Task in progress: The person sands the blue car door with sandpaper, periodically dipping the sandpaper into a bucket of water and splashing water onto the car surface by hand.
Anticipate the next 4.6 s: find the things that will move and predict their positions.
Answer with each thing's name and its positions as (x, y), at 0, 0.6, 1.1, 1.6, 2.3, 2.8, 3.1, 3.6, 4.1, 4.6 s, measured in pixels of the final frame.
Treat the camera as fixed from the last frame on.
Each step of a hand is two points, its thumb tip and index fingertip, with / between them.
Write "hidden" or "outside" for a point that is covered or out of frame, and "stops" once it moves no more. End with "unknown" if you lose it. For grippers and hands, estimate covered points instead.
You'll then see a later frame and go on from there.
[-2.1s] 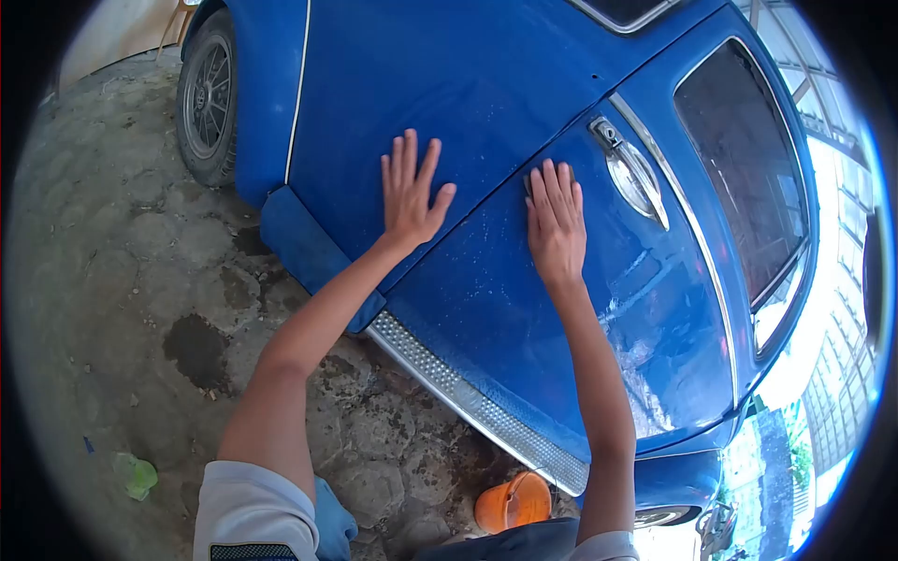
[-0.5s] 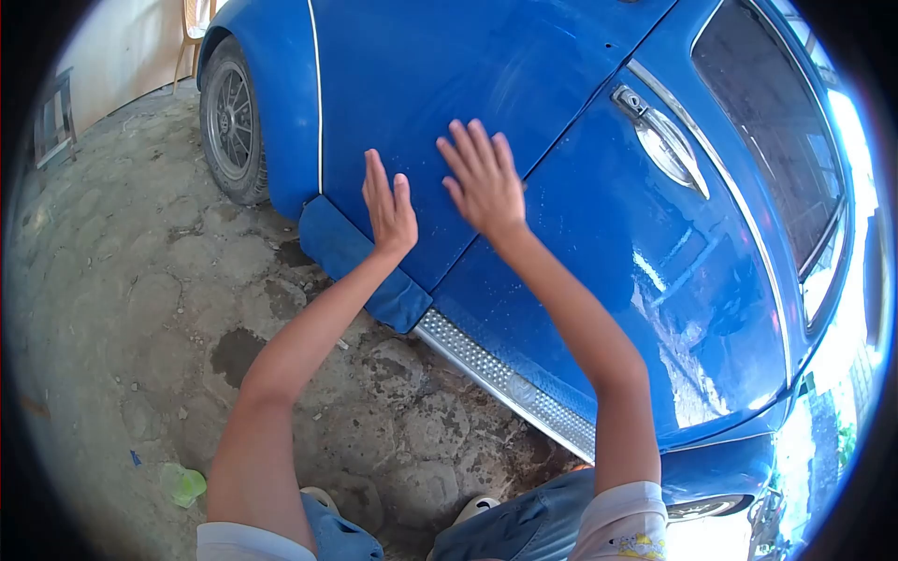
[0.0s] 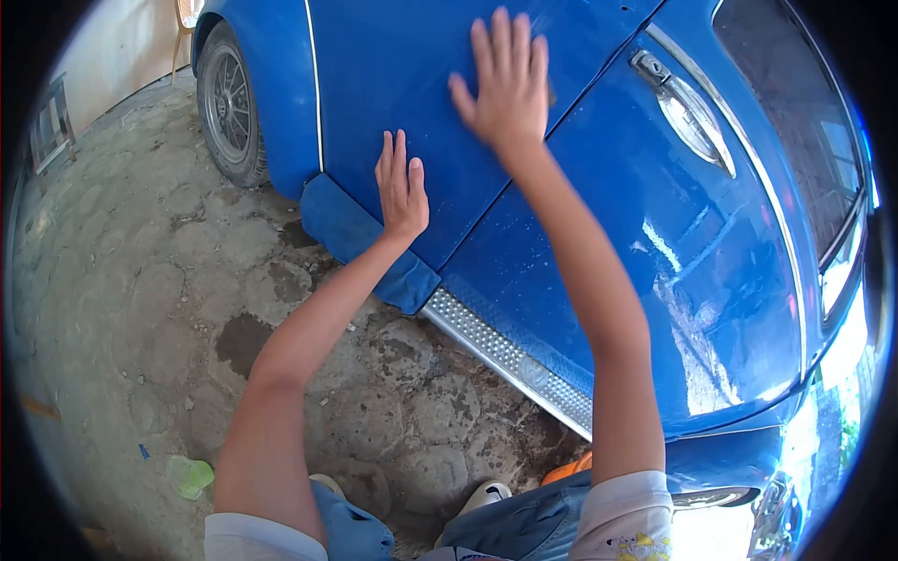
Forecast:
olive-brown sandpaper sheet: (522, 95) (539, 182) (546, 244) (570, 73) (567, 204) (558, 274) (623, 175) (543, 226) (547, 233) (544, 194)
left hand: (418, 160)/(399, 131) (436, 153)/(424, 120) (442, 167)/(433, 132) (424, 172)/(419, 138) (363, 208)/(373, 171) (442, 163)/(420, 124) (458, 168)/(442, 126) (457, 180)/(459, 148) (476, 195)/(481, 161) (496, 195)/(501, 160)
right hand: (460, 73)/(482, 24) (528, 87)/(530, 36) (495, 248)/(492, 201) (496, 43)/(499, 0) (574, 235)/(561, 198) (513, 275)/(495, 244) (567, 142)/(567, 96) (515, 264)/(499, 230) (527, 295)/(520, 259) (527, 241)/(513, 202)

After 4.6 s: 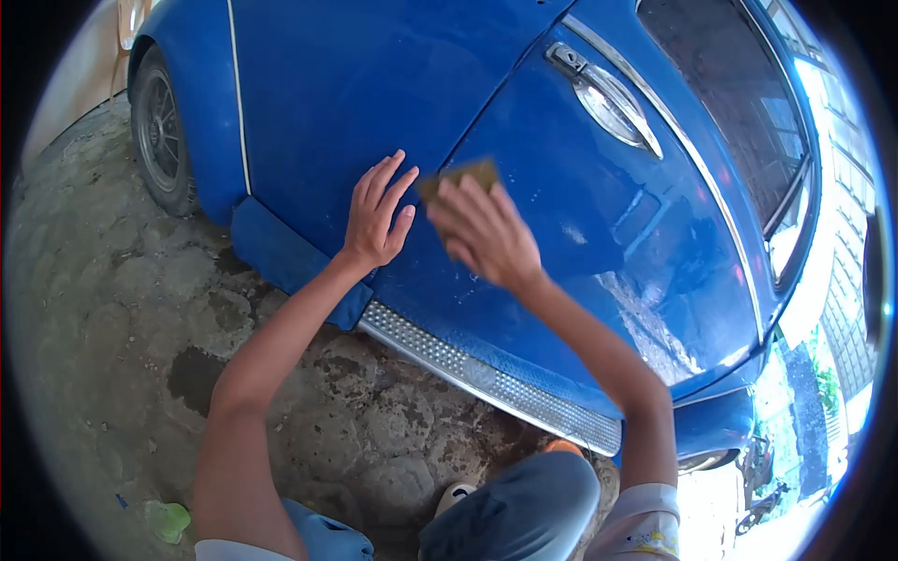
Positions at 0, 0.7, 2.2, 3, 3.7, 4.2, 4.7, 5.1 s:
olive-brown sandpaper sheet: (463, 196) (498, 224) (622, 236) (627, 236) (640, 241) (543, 308) (573, 466) (564, 469)
left hand: (413, 203)/(417, 167) (373, 195)/(368, 157) (424, 222)/(428, 183) unknown
right hand: (450, 245)/(432, 208) (472, 242)/(468, 200) (594, 242)/(619, 207) (591, 241)/(619, 204) (604, 247)/(635, 212) (528, 326)/(529, 307) (572, 475)/(576, 459) (514, 492)/(524, 474)

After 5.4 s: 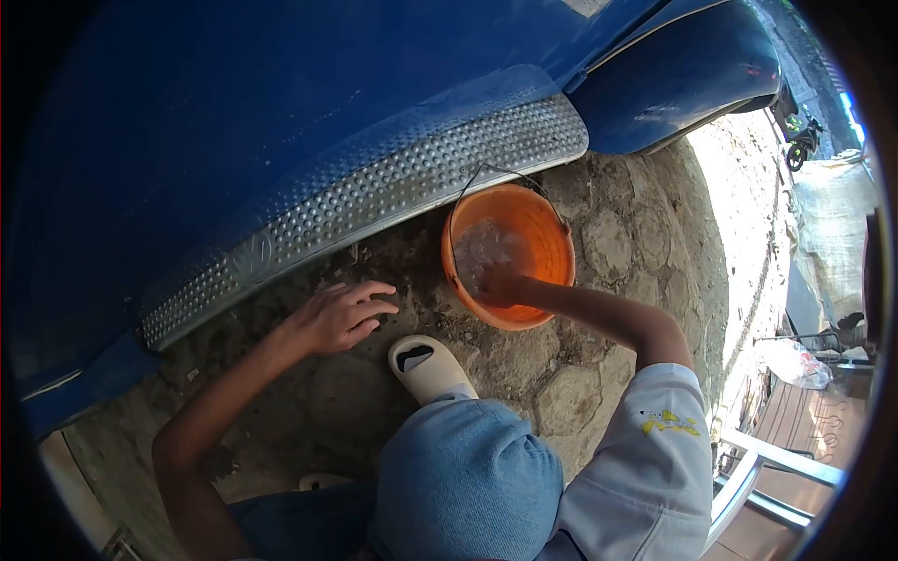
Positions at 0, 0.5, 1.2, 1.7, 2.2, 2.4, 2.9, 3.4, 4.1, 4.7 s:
olive-brown sandpaper sheet: (491, 258) (485, 265) (478, 1) hidden hidden hidden hidden (40, 357) hidden hidden
left hand: (374, 326)/(392, 311) (378, 323)/(392, 308) (241, 299)/(250, 285) unknown
right hand: (474, 299)/(471, 267) (500, 252)/(483, 251) (402, 67)/(413, 34) unknown

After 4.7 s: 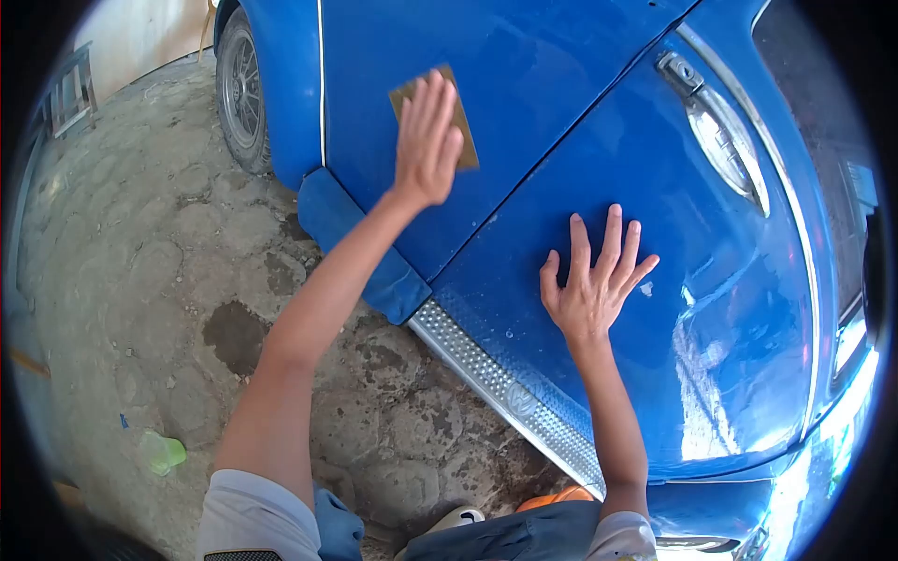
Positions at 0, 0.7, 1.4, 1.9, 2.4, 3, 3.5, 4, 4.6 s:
olive-brown sandpaper sheet: (435, 122) (428, 110) (378, 93) (373, 114) (402, 190) (403, 217) (400, 224) (382, 118) (398, 117)
left hand: (458, 131)/(452, 82) (458, 74)/(400, 37) (396, 85)/(366, 57) (378, 110)/(357, 85) (422, 197)/(393, 161) (404, 201)/(381, 188) (398, 205)/(375, 196) (388, 122)/(370, 89) (399, 119)/(377, 90)

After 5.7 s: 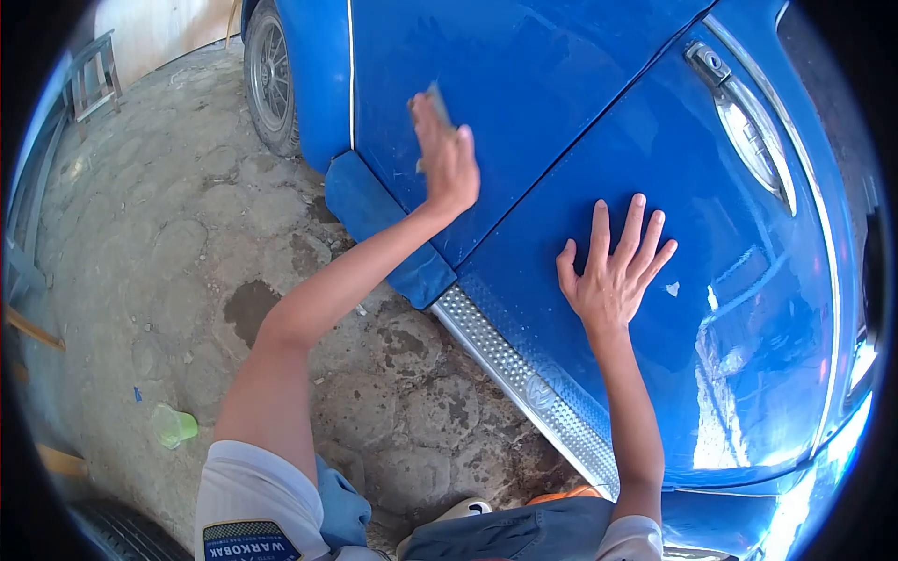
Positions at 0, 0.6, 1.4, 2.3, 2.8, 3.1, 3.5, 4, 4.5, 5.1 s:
olive-brown sandpaper sheet: (435, 123) (406, 111) (382, 126) (401, 81) (383, 104) (514, 166) (571, 388) (554, 491) (526, 456) (379, 332)
orange plastic bucket: (564, 495) (564, 495) (564, 495) (564, 495) (564, 495) (564, 495) (564, 495) (566, 524) (534, 502) (425, 393)
left hand: (467, 125)/(428, 92) (433, 118)/(402, 100) (397, 123)/(375, 119) (425, 83)/(398, 61) (398, 106)/(370, 96) (530, 205)/(527, 154) (551, 401)/(573, 390) (569, 481)/(555, 488) (538, 449)/(518, 449) (398, 326)/(389, 321)
right hand: (577, 244)/(600, 204) (577, 243)/(600, 203) (575, 243)/(599, 204) (575, 244)/(601, 204) (573, 242)/(600, 202) (564, 270)/(565, 231) (583, 453)/(591, 434) (581, 534)/(588, 531) (555, 526)/(559, 520) (464, 421)/(471, 415)

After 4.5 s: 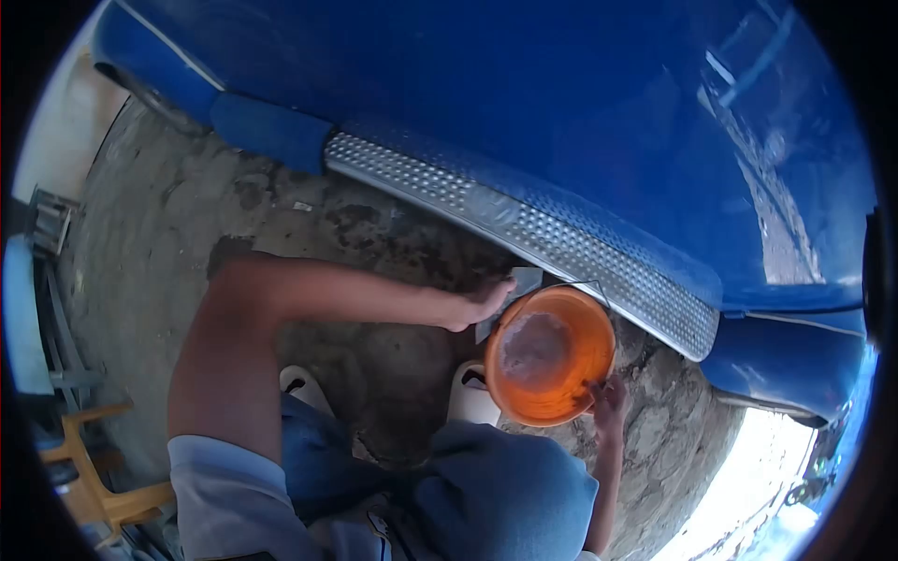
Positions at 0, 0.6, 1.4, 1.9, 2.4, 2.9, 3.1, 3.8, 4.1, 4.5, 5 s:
olive-brown sandpaper sheet: (511, 295) (295, 217) (270, 191) (205, 83) (122, 46) (171, 57) (176, 19) (205, 39) (200, 38) (210, 44) (203, 45)
orange plastic bucket: (550, 355) (351, 257) stops
left hand: (516, 281)/(504, 289) (300, 201)/(305, 203) (266, 199)/(274, 189) (198, 72)/(218, 63) (115, 46)/(119, 33) (165, 44)/(187, 38) (175, 3)/(169, 10) (238, 38)/(210, 32) (183, 22)/(171, 11) (200, 29)/(179, 18) (201, 43)/(188, 35)
right hand: (592, 384)/(598, 375) (412, 271)/(423, 262) (362, 285)/(371, 289) (233, 217)/(257, 235) unknown

